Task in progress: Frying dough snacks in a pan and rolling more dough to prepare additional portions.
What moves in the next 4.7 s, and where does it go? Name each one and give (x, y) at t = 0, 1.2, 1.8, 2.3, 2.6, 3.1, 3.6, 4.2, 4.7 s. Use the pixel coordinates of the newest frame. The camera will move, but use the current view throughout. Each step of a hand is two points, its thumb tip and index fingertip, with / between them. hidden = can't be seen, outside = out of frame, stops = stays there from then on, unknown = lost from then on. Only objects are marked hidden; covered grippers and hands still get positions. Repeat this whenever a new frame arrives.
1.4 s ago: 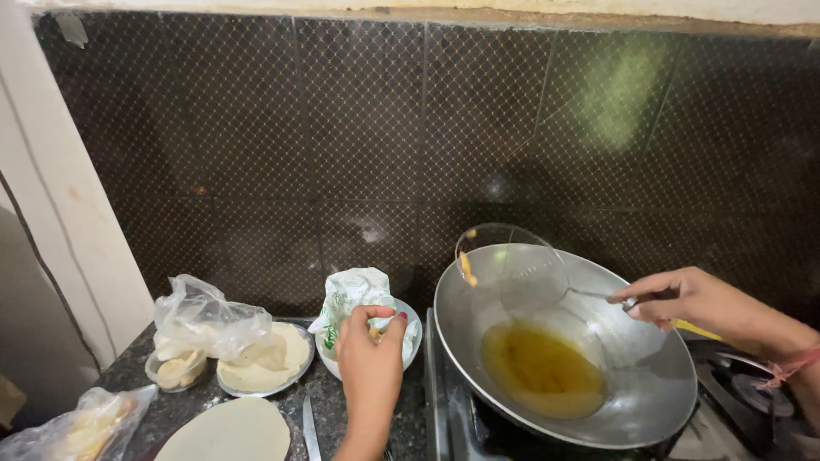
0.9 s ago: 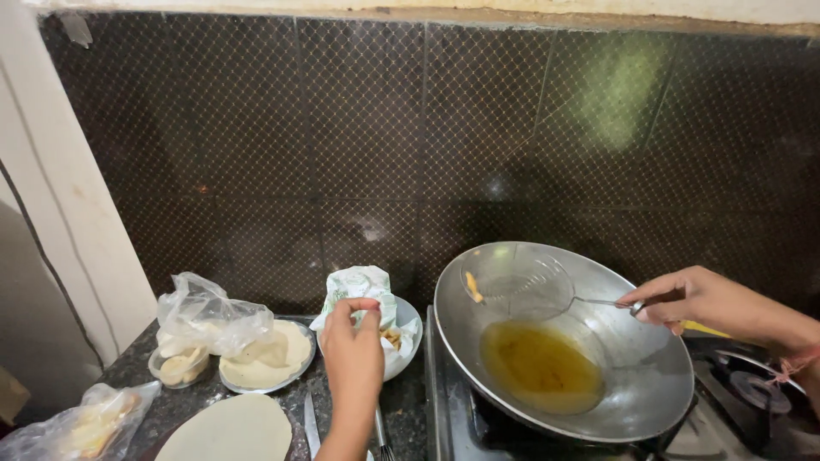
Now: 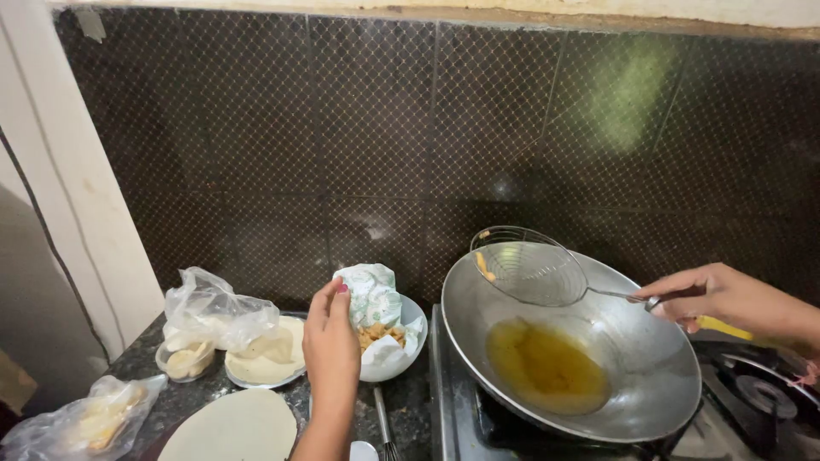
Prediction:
wire skimmer with yellow handle: (546, 271) (556, 283) (562, 313) (560, 305) (555, 310) (555, 299) (458, 218) (414, 237) (422, 241)
left hand: (338, 293)/(338, 282) (354, 303)/(348, 286) (354, 302)/(349, 285) (352, 301)/(348, 284) (351, 302)/(346, 285) (346, 306)/(342, 290) (327, 313)/(325, 297) (318, 315)/(319, 302) (316, 319)/(316, 307)
right hand: (651, 308)/(643, 303) (667, 318)/(652, 311) (676, 332)/(661, 323) (670, 327)/(653, 322) (661, 330)/(644, 324) (663, 321)/(649, 317) (550, 250)/(534, 232) (495, 250)/(477, 244) (507, 259)/(482, 251)

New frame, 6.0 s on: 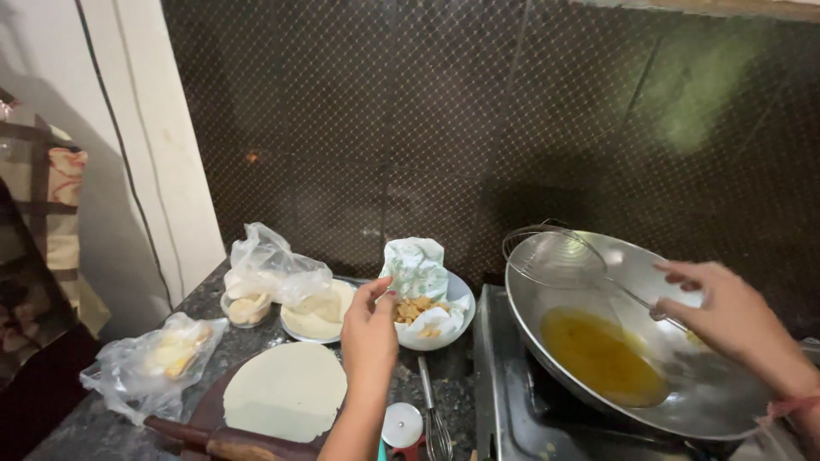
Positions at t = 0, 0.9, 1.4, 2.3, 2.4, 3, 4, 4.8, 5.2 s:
white paper liner with green print: (420, 283) (442, 290) (431, 290) (423, 289) (422, 288) (429, 290) (428, 286) stops
left hand: (388, 295)/(386, 282) (341, 327)/(353, 326) (322, 328)/(334, 326) (311, 326)/(325, 326) (313, 327)/(326, 328) (316, 333)/(328, 334) stops
right hand: (651, 306)/(654, 268) (465, 341)/(467, 343) (455, 345)/(464, 337) (437, 349)/(455, 343) (429, 347)/(454, 322) (434, 314)/(452, 318) (437, 306)/(443, 316) (454, 303)/(463, 302) (431, 339)/(442, 343)

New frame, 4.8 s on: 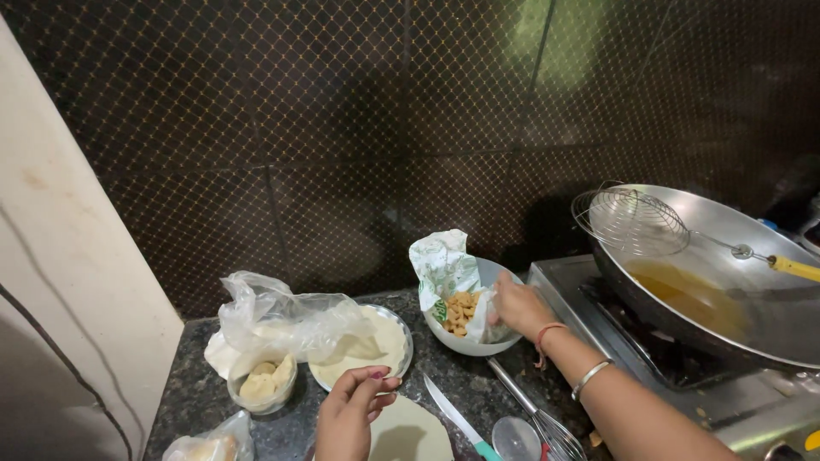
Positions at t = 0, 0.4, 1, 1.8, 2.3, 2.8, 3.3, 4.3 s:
white paper liner with green print: (454, 280) (453, 281) (442, 276) (445, 274) (445, 273) (448, 274) (452, 275) (435, 285)
pile of fried dough snacks: (461, 312) (461, 312) (458, 305) (460, 295) (460, 296) (463, 299) (468, 304) (464, 323)
left hand: (373, 379)/(383, 372) (373, 380)/(383, 374) (374, 383)/(383, 379) (369, 389)/(378, 384) (367, 399)/(377, 391) stops
right hand: (496, 291)/(500, 286) (489, 337)/(495, 336) (488, 337)/(491, 338) (484, 341)/(486, 328) (484, 344)/(486, 340) (505, 338)/(503, 331) (511, 319)/(501, 298) (479, 325)/(479, 315)

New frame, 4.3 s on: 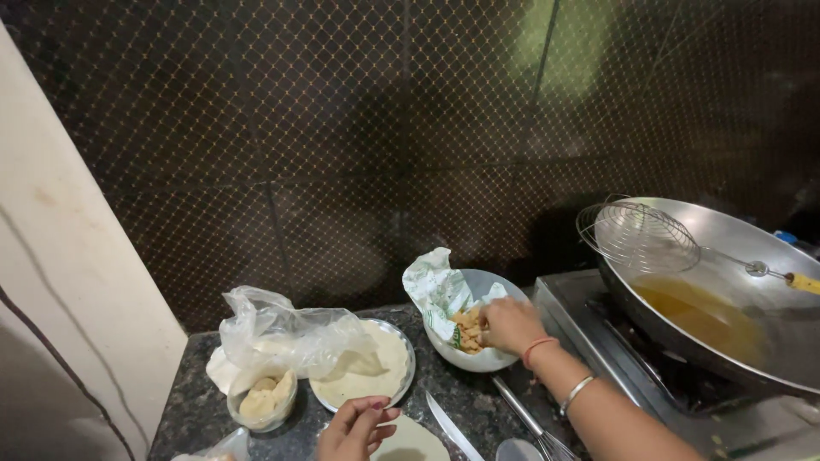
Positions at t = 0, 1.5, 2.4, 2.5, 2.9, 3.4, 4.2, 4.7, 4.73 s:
white paper liner with green print: (448, 298) (448, 298) (448, 298) (448, 298) (448, 298) (448, 298) (430, 286) (471, 295) (472, 295)
left hand: (374, 410)/(382, 403) (376, 409)/(385, 403) (369, 410)/(379, 401) (371, 407)/(381, 400) (374, 406)/(383, 400) (372, 406)/(382, 400) (379, 400)/(387, 395) (451, 320)/(448, 301) (457, 321)/(452, 297)
right hand: (485, 337)/(485, 327) (437, 325)/(445, 284) (459, 309)/(461, 280) (467, 305)/(463, 287) (484, 297)/(470, 291) (486, 309)/(471, 295) (429, 304)/(426, 263) (496, 323)/(501, 300) (496, 320)/(500, 292)

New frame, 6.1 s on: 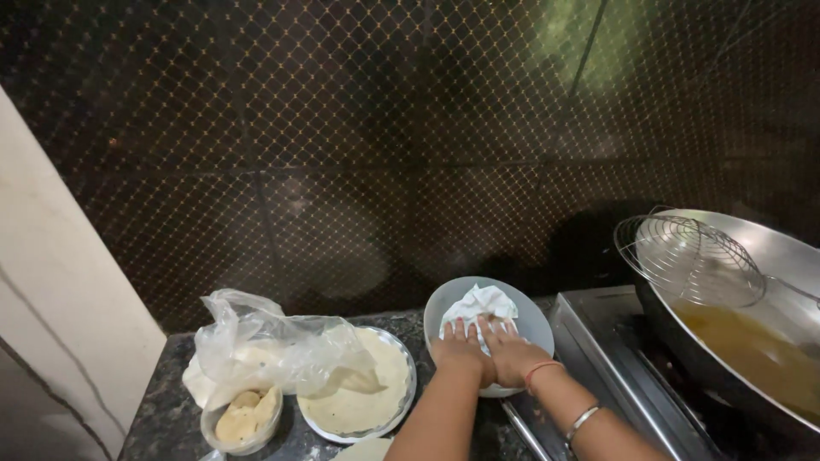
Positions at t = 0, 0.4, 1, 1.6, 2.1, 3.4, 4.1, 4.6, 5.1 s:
white paper liner with green print: (479, 314) (479, 309) (483, 317) (472, 314) (474, 306) (442, 307) (450, 306) (435, 325) (435, 325)
pile of fried dough snacks: (496, 377) (496, 377) (496, 377) (489, 363) (487, 341) (471, 338) (487, 333) (485, 379) (485, 379)
left hand: (483, 359)/(469, 322) (480, 356)/(468, 318) (485, 359)/(470, 335) (424, 324)/(413, 311) (436, 338)/(430, 310) (425, 322)/(411, 297) (427, 325)/(412, 296) (409, 324)/(404, 310) (367, 381)/(359, 371)
right hand: (485, 367)/(481, 317) (480, 365)/(483, 315) (500, 328)/(516, 298) (530, 352)/(531, 352) (547, 308)/(548, 306) (510, 308)/(515, 299) (540, 287)/(540, 292) (492, 321)/(494, 322) (476, 343)/(481, 337)

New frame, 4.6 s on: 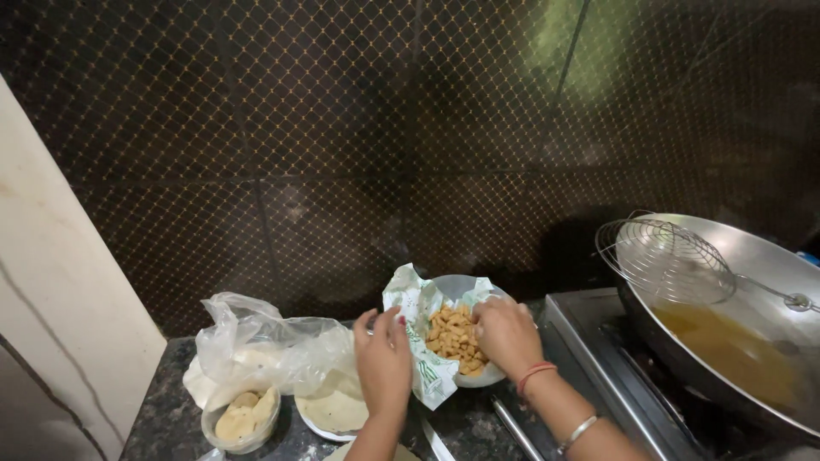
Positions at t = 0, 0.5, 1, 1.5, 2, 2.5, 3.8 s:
left hand: (401, 323)/(395, 311) (360, 377)/(353, 368) (437, 345)/(440, 344) (451, 331)/(457, 343) (418, 344)/(426, 341) (420, 341)/(430, 339) (395, 381)/(409, 375)
right hand: (480, 319)/(482, 321) (466, 341)/(470, 336) (459, 349)/(463, 334) (469, 341)/(465, 329) (472, 340)/(454, 326) (466, 324)/(466, 318) (475, 330)/(474, 321)

